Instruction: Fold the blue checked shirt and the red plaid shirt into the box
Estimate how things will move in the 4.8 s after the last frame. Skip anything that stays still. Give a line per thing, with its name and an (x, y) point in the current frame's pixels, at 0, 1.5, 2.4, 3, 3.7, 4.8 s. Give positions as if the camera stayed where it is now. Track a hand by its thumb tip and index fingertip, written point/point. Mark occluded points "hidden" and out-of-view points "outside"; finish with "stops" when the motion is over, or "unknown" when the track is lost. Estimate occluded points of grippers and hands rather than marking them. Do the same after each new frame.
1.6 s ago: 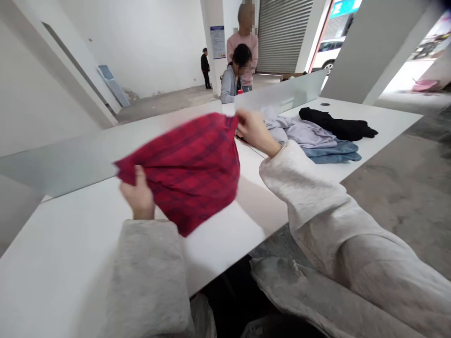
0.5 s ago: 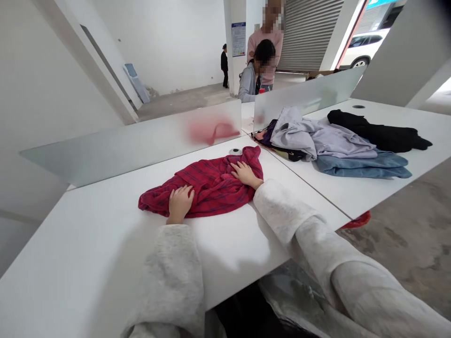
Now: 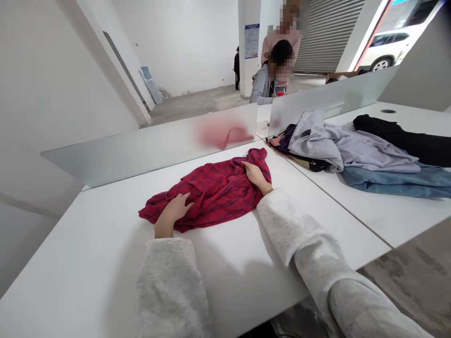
red plaid shirt: (211, 192) (215, 226) (218, 223) (219, 221) (214, 215) (199, 232)
left hand: (192, 202)/(192, 197) (149, 250)/(167, 214) (190, 225)/(188, 228) (185, 197)/(186, 197) (99, 209)/(89, 205) (52, 233)/(33, 222)
right hand: (247, 166)/(240, 162) (253, 180)/(243, 173) (265, 188)/(263, 190) (266, 184)/(264, 186) (303, 133)/(300, 122) (236, 167)/(229, 157)

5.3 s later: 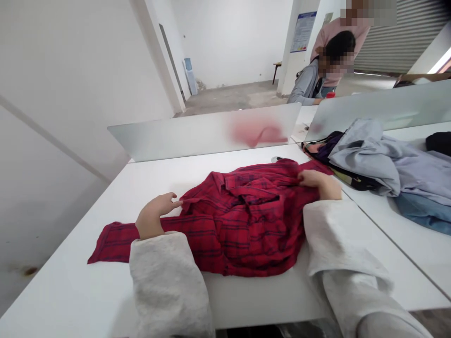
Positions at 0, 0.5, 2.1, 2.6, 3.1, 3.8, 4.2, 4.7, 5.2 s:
red plaid shirt: (236, 221) (238, 224) (296, 172) (247, 247) (235, 266) (234, 241) (230, 230) (232, 230) (232, 234)
left hand: (183, 202)/(178, 200) (201, 198)/(196, 197) (117, 132)/(133, 129) unknown
right hand: (288, 177)/(296, 179) (245, 179)/(233, 172) (422, 29)/outside unknown

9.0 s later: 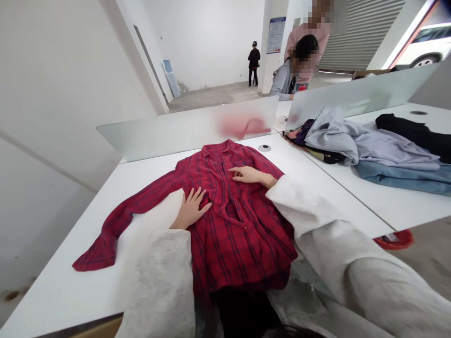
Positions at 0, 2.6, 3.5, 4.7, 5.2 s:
red plaid shirt: (229, 211) (234, 206) (232, 207) (243, 209) (246, 212)
left hand: (210, 204)/(205, 190) (276, 274)/(271, 243) (232, 241)/(241, 233) (260, 250)/(271, 247) (273, 261)/(277, 248)
right hand: (233, 178)/(229, 171) (245, 182)/(241, 176) (294, 222)/(281, 211) (356, 223)/(343, 208) (376, 272)/(355, 255)

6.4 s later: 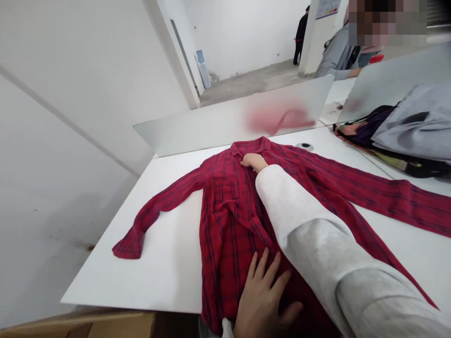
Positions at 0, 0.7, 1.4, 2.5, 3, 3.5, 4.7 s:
red plaid shirt: (248, 221) (251, 221) (254, 222) (261, 224) (260, 223) (261, 211) (257, 208)
left hand: (298, 309)/(292, 272) (296, 304)/(292, 273) (273, 319)/(281, 297) (297, 320)/(287, 320) (275, 294)/(280, 283) (274, 232)/(273, 220) (263, 232)/(267, 234)
right hand: (239, 164)/(245, 163) (240, 161)/(233, 159) (244, 157)/(236, 150) (255, 152)/(250, 150) (254, 150)/(252, 155) (255, 151)/(252, 154) (259, 153)/(252, 152)

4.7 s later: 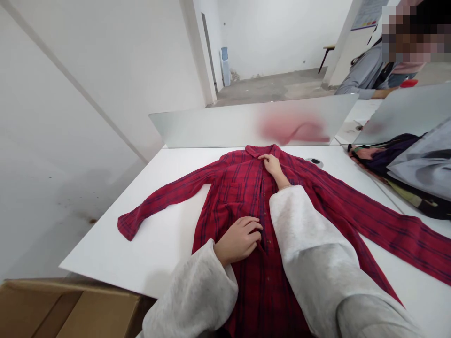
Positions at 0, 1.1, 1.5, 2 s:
left hand: (256, 240)/(260, 242) (273, 255)/(276, 250) (276, 253)/(274, 227) (275, 254)/(273, 228)
right hand: (266, 160)/(259, 157) (264, 160)/(262, 158) (250, 163)/(253, 155) (256, 161)/(256, 157)

